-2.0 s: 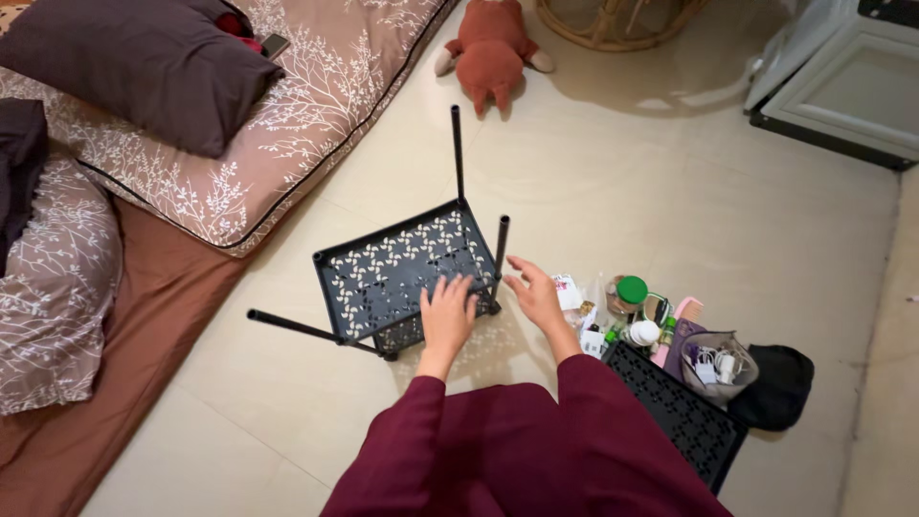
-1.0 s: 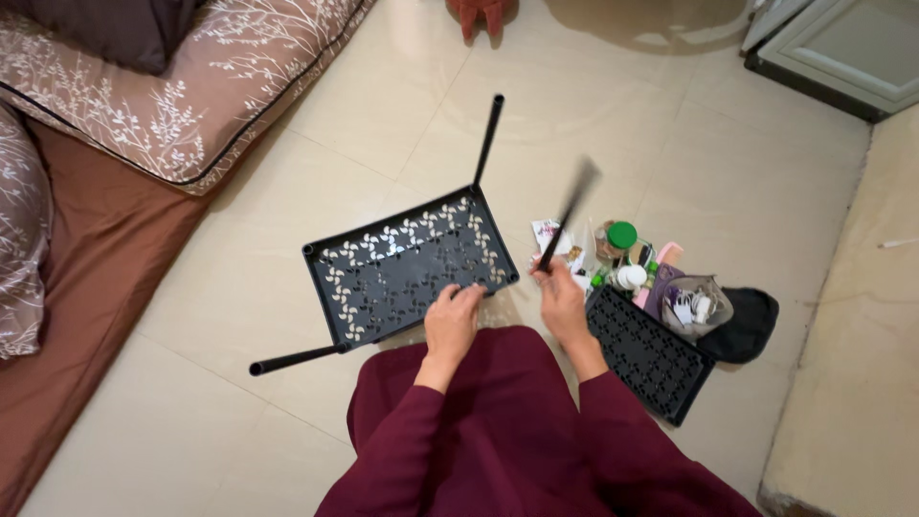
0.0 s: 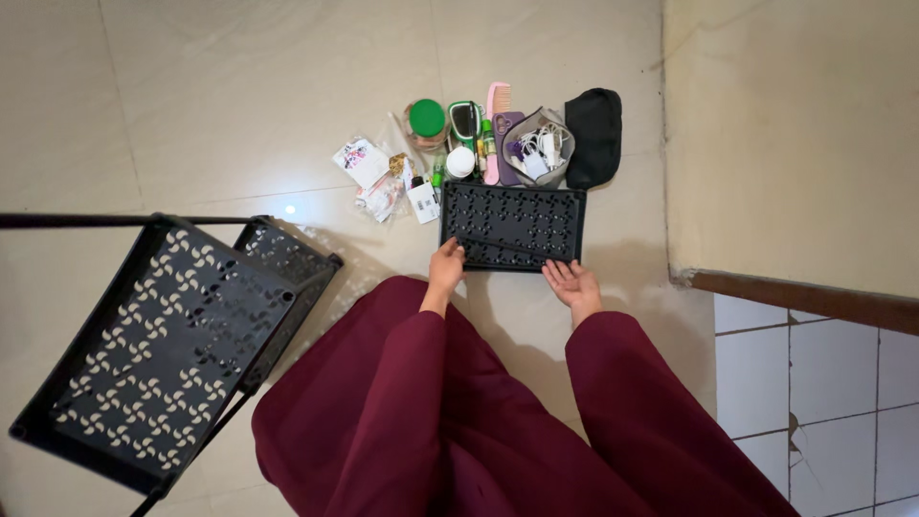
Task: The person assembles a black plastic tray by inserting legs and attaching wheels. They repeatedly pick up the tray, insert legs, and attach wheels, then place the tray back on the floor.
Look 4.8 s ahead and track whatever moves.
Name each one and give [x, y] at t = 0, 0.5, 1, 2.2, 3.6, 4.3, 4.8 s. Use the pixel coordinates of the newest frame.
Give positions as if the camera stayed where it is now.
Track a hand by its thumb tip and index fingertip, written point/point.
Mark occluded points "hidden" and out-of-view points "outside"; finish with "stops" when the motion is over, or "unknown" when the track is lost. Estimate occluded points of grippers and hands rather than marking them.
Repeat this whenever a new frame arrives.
black plastic leg rod: [72, 220] [72, 220] [72, 220] [425, 194] hidden hidden hidden
black plastic leg rod: [148, 503] [148, 503] [148, 503] [148, 503] [148, 503] [109, 471] [90, 463]
left hand: [460, 246]/[456, 236] [333, 224]/[338, 210] [143, 221]/[92, 200] [339, 198]/[340, 180] outside [148, 465]/[105, 462] [156, 455]/[122, 448]
right hand: [571, 250]/[568, 248] [495, 201]/[487, 189] [160, 182]/[143, 154] [519, 173]/[521, 168] [189, 291]/[160, 274] [106, 498]/[87, 499] [91, 490]/[85, 489]

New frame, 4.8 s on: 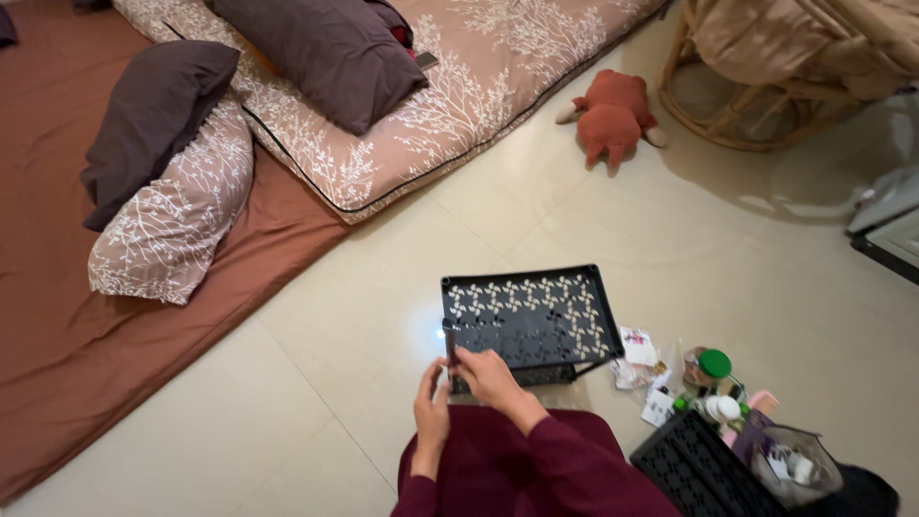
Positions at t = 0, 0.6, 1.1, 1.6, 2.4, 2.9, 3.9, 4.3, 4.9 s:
black plastic leg rod: [451, 352] [643, 425] outside hidden hidden hidden hidden hidden hidden
left hand: [445, 383]/[438, 361] [564, 393]/[548, 350] [678, 486]/[678, 477] [627, 439]/[633, 436] [449, 394]/[443, 376] [446, 394]/[450, 383] [436, 301]/[439, 290] [405, 277]/[410, 253] [583, 270]/[571, 267]
right hand: [454, 365]/[450, 361] [689, 464]/[688, 448] outside outside [455, 392]/[448, 377] [450, 390]/[440, 384] [450, 287]/[436, 282] [479, 290]/[470, 273] [582, 288]/[570, 283]

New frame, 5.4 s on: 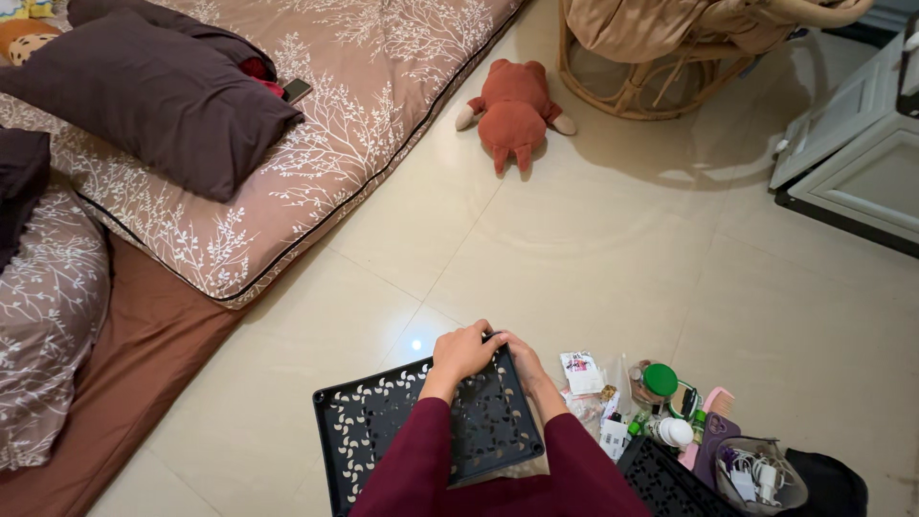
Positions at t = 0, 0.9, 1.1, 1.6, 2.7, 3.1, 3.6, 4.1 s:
black perforated shelf tray: [427, 424] [425, 424] [424, 419] [430, 411] [422, 412] [714, 460] outside outside
left hand: [505, 336]/[487, 336] [542, 452]/[546, 433] [540, 434]/[543, 428] [547, 437]/[557, 430] [305, 454]/[310, 437] [554, 429]/[551, 398] [641, 504]/[632, 471] [609, 477]/[605, 454]
right hand: [501, 340]/[488, 333] [546, 430]/[530, 417] [541, 413]/[527, 408] [528, 412]/[524, 405] [552, 389]/[546, 365] outside/[848, 490] outside outside

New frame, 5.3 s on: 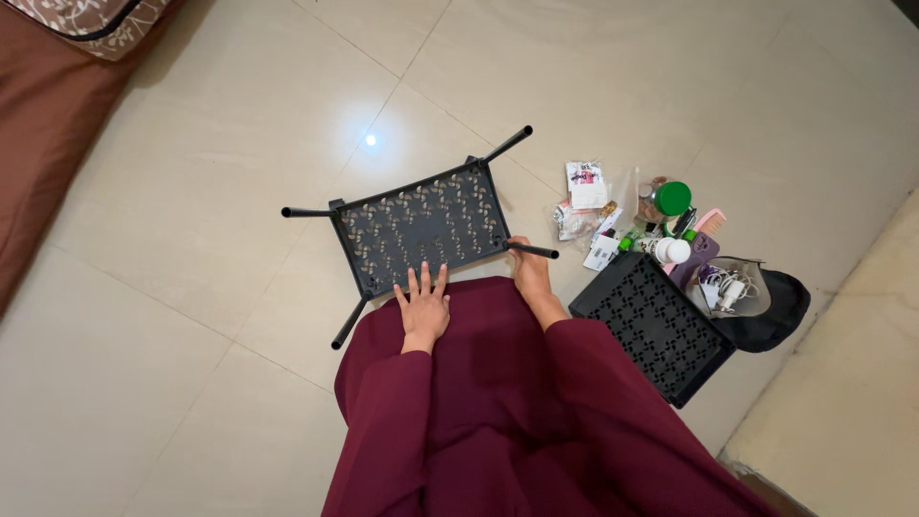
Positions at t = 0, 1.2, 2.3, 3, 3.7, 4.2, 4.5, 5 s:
black plastic leg rod: [531, 250] [673, 353] hidden hidden hidden hidden hidden hidden
black plastic leg rod: [507, 145] [507, 145] [509, 165] [516, 183] [660, 321] hidden hidden hidden
left hand: [446, 298]/[443, 267] [606, 297]/[598, 292] [472, 206]/[464, 173] [466, 171]/[472, 151] [614, 285]/[605, 269] [453, 281]/[459, 265] [364, 315]/[361, 300] [373, 297]/[372, 278]
right hand: [512, 249]/[511, 240] [685, 375]/[684, 361] [495, 175]/[495, 156] [572, 218]/[571, 202] [720, 359]/[708, 353] [609, 250]/[598, 240] [436, 255]/[430, 245] [384, 292]/[374, 282]

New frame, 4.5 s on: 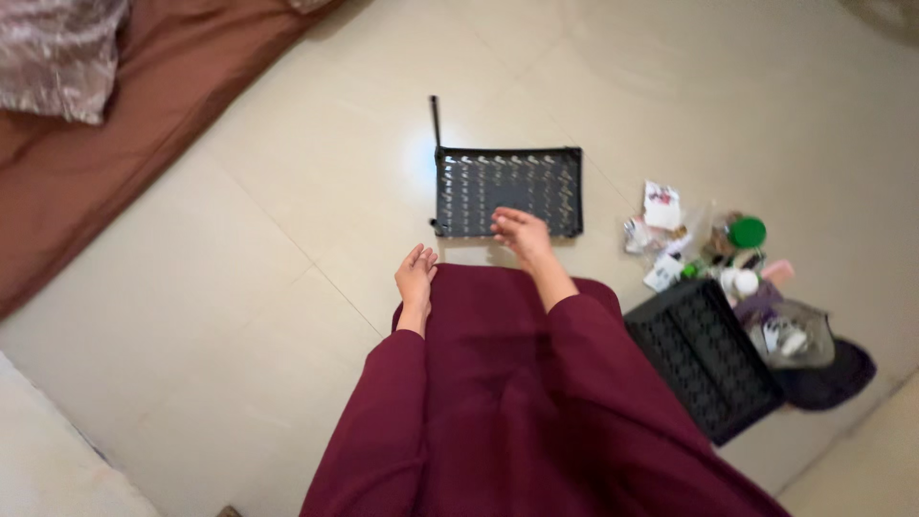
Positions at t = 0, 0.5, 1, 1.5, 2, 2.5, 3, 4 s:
black plastic leg rod: [434, 223] [425, 226] [445, 169] [631, 263] [754, 369] hidden hidden hidden
left hand: [423, 257]/[423, 246] [435, 245]/[439, 228] [425, 220]/[423, 204] [543, 204]/[557, 197] [661, 293]/[667, 297] [623, 259]/[622, 252] [445, 195]/[444, 183] [432, 166]/[428, 152]
right hand: [502, 220]/[498, 212] [446, 242]/[440, 231] [461, 228]/[459, 219] [652, 304]/[654, 296] [739, 404]/[730, 409] [721, 376]/[721, 366] [592, 202]/[590, 190] [435, 146]/[437, 142]

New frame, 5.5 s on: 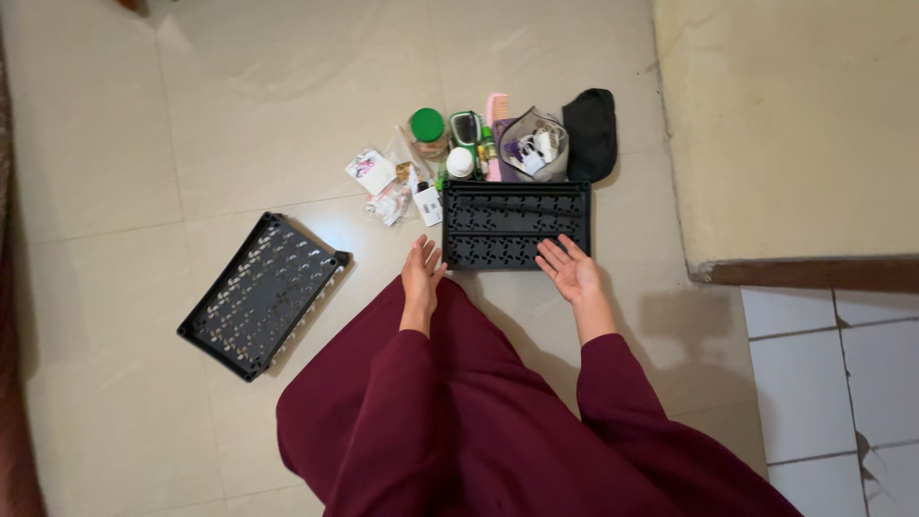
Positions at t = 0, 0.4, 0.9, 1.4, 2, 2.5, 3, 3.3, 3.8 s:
black perforated base tray with wheels: [263, 296] [263, 296] [263, 296] [251, 295] [73, 257] [89, 391] [170, 428] [198, 448] [256, 340]
black caster wheel: [343, 258] [343, 258] hidden hidden [125, 262] [75, 425] [184, 454] [241, 444] [410, 206]
left hand: [414, 244]/[423, 237] [289, 301]/[303, 286] [311, 296]/[302, 286] [342, 277]/[334, 266] [167, 270]/[129, 257] [119, 383]/[96, 340] [189, 414]/[177, 371] [178, 449]/[170, 397] [296, 353]/[257, 352]
right hand: [570, 242]/[560, 235] [446, 212]/[436, 208] [343, 232]/[343, 225] [318, 241]/[313, 229] [148, 229]/[128, 221] [162, 384]/[84, 348] [206, 415]/[175, 394] [243, 427]/[223, 399] [406, 217]/[405, 187]

